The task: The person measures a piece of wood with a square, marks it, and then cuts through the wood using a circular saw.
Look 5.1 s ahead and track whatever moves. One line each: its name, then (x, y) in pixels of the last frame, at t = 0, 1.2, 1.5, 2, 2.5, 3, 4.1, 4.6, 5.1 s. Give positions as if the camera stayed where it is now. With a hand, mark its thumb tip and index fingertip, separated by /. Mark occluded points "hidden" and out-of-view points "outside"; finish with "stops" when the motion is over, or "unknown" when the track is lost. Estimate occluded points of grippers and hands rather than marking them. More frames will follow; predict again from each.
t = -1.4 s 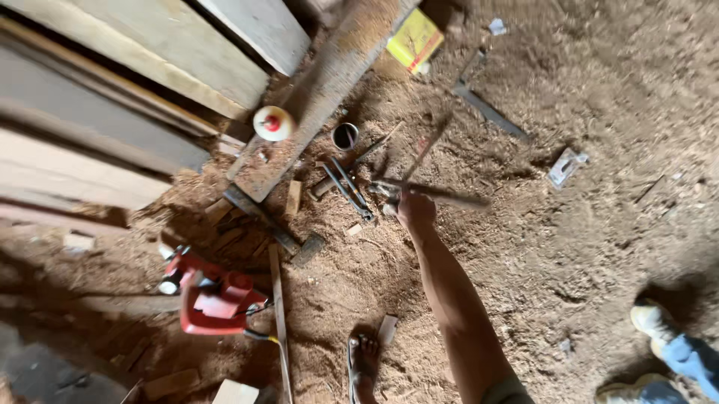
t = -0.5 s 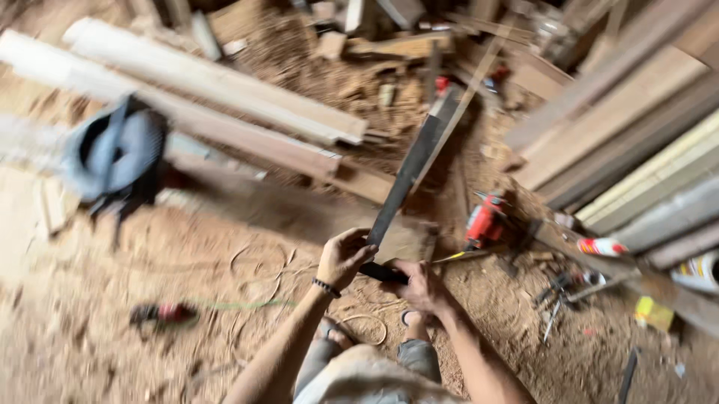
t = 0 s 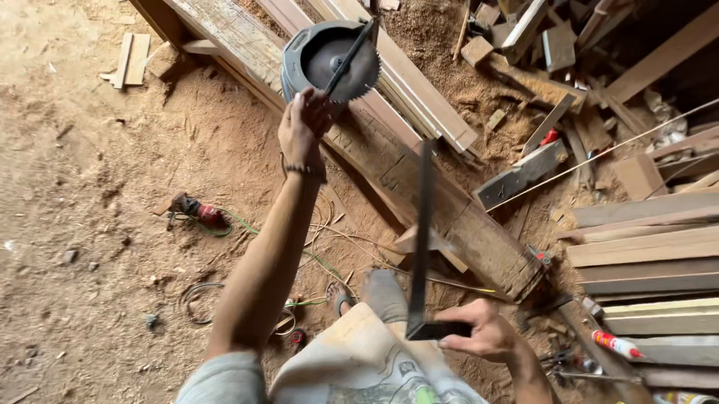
black steel try square: (421, 258) (415, 44) (365, 13) (349, 42) (346, 41) (343, 14) outside stops
grey and red circular saw: (329, 67) (323, 58) (287, 39) (289, 59) (273, 32) stops
left hand: (316, 118)/(326, 108) (310, 45)/(308, 32) (277, 49)/(281, 48) (273, 76)/(277, 81) (244, 68)/(247, 35) (261, 72)/(253, 39) (264, 73)/(248, 31) stops
right hand: (438, 345)/(433, 335) (357, 107)/(363, 102) (314, 61)/(322, 60) (313, 84)/(320, 81) (310, 79)/(321, 82) (310, 67)/(314, 64) (304, 66)/(298, 60) stops

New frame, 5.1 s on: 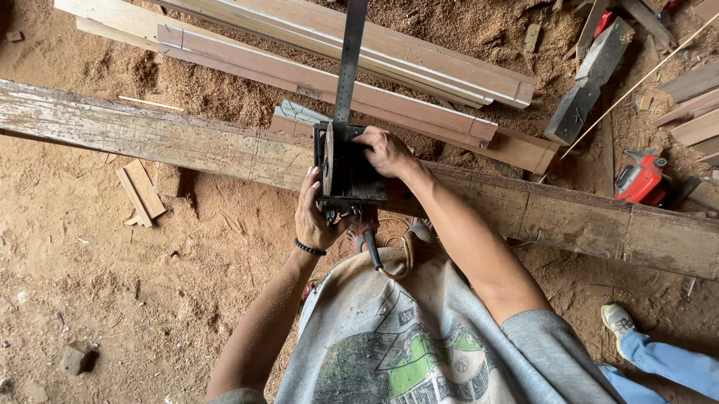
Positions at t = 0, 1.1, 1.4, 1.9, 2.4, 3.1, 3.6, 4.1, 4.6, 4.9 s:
black steel try square: (347, 74) (349, 76) (347, 75) (349, 77) (354, 79) (351, 80) (351, 82) (387, 90) (395, 96) (398, 96)
grey and red circular saw: (348, 168) (347, 170) (348, 168) (347, 167) (348, 168) (349, 168) (347, 167) (353, 169) (354, 181) (354, 186)
left hand: (358, 223)/(321, 190) (357, 222)/(321, 191) (358, 223)/(322, 191) (357, 222)/(321, 190) (359, 222)/(321, 189) (360, 222)/(322, 190) (358, 220)/(321, 188) (310, 188)/(304, 155) (346, 128)/(342, 132) (357, 138)/(348, 141)
right hand: (365, 158)/(350, 151) (360, 155)/(346, 147) (359, 155)/(345, 148) (364, 158)/(349, 150) (369, 159)/(353, 153) (367, 159)/(351, 153) (367, 159)/(352, 153) (387, 169)/(380, 163) (383, 173)/(382, 168) (381, 175)/(381, 170)

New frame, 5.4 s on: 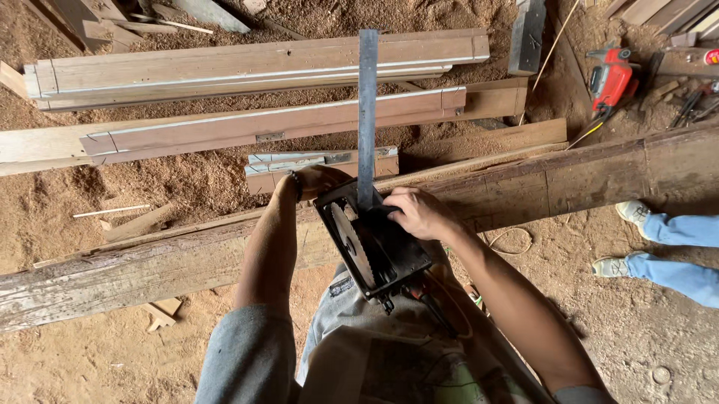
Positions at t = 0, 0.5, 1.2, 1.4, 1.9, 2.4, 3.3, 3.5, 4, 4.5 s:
black steel try square: (366, 140) (350, 144) (339, 146) (335, 143) (321, 145) (319, 144) (317, 144) (317, 143) stops
left hand: (346, 193)/(353, 182) (347, 186)/(345, 188) (347, 186)/(351, 178) (345, 186)/(343, 186) (348, 186)/(350, 190) (341, 182)/(344, 193) (342, 200)/(337, 205) (345, 190)/(343, 202) (352, 186)/(355, 195) (333, 193)/(341, 190)
right hand: (392, 220)/(386, 217) (390, 219)/(381, 218) (384, 216)/(372, 218) (381, 213)/(366, 214) (375, 214)/(361, 214) (376, 214)/(361, 215) stops

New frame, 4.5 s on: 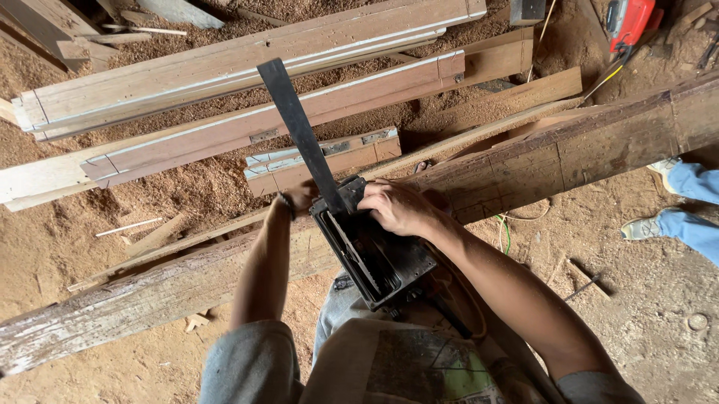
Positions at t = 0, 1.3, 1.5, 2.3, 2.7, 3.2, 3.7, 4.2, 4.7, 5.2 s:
black steel try square: (308, 146) (349, 155) (354, 154) (336, 174) (338, 182) (338, 191) (338, 191) (340, 194) (341, 189) (358, 185)
left hand: (333, 192)/(341, 186) (316, 247)/(311, 226) (385, 332)/(359, 285) (415, 288)/(360, 290) (419, 290)/(361, 292) (423, 295)/(368, 294) stops
right hand: (376, 216)/(365, 221) (401, 226)/(391, 228) (404, 229)/(396, 231) (392, 215)/(376, 221) (393, 217)/(376, 223) (392, 220)/(374, 227) (388, 219)/(372, 225) (392, 220)/(377, 228) (393, 220)/(378, 226) (407, 217)/(394, 218)

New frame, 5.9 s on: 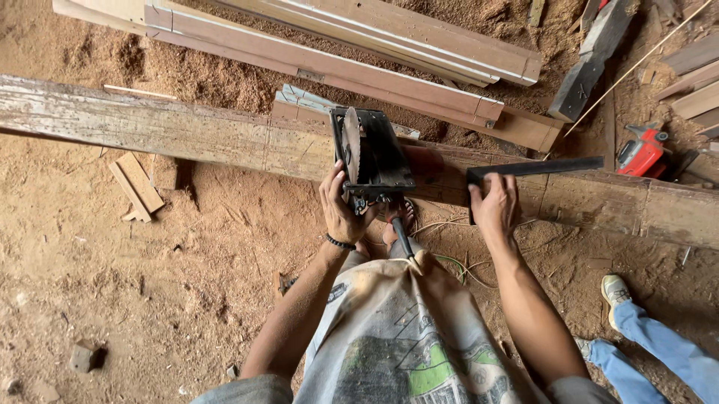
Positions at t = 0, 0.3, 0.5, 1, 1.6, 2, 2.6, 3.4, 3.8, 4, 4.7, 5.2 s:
grey and red circular saw: (371, 155) (370, 153) (367, 154) (367, 155) (365, 156) (366, 154) (364, 154) (366, 152) (363, 155) (369, 156) (394, 163) (433, 162)
left hand: (386, 208)/(345, 179) (386, 203)/(346, 176) (383, 203)/(345, 177) (381, 204)/(346, 177) (373, 206)/(346, 177) (374, 204)/(345, 177) (378, 207)/(346, 178) (380, 208)/(345, 177) (348, 214)/(340, 172) (330, 145)/(328, 123) (369, 140)/(350, 107) (402, 135)/(393, 92)
right hand: (470, 194)/(482, 186) (387, 206)/(393, 197) (390, 199)/(387, 194) (391, 200)/(395, 211) (386, 205)/(390, 199) (390, 199)/(396, 217) (381, 204)/(393, 209) (389, 195)/(386, 208) (421, 202)/(422, 211) (393, 218)/(398, 210) (431, 224)/(430, 213) (466, 220)/(463, 212)

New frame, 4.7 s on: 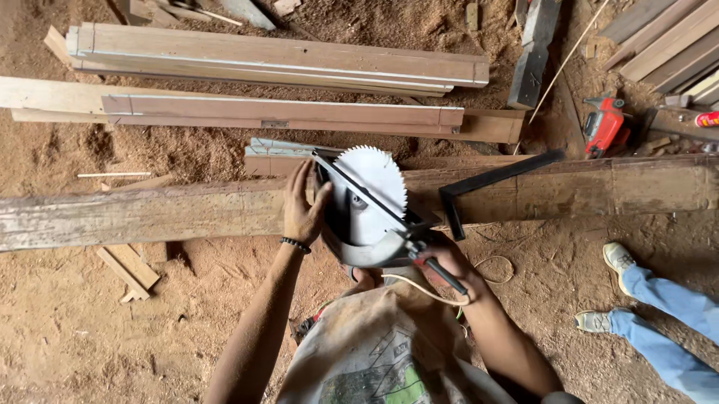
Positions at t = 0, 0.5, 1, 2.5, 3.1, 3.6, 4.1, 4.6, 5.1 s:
grey and red circular saw: (365, 208) (403, 196) (407, 207) (406, 179) (424, 208) (421, 210) (421, 220) (414, 214) (392, 210)
left hand: (336, 192)/(312, 165) (366, 180)/(348, 143) (369, 200)/(350, 165) (362, 170)/(348, 137) (343, 184)/(330, 164) (358, 173)/(359, 185) (353, 195)/(356, 196) (350, 221)/(351, 209) (357, 233)/(355, 223)
right hand: (413, 258)/(411, 247) (448, 241)/(444, 233) (452, 245)/(446, 238) (495, 186)/(486, 184) (471, 209)/(481, 200) (478, 209)/(484, 204) (476, 216)/(486, 209) (479, 213)/(489, 202) (461, 226)/(469, 212)

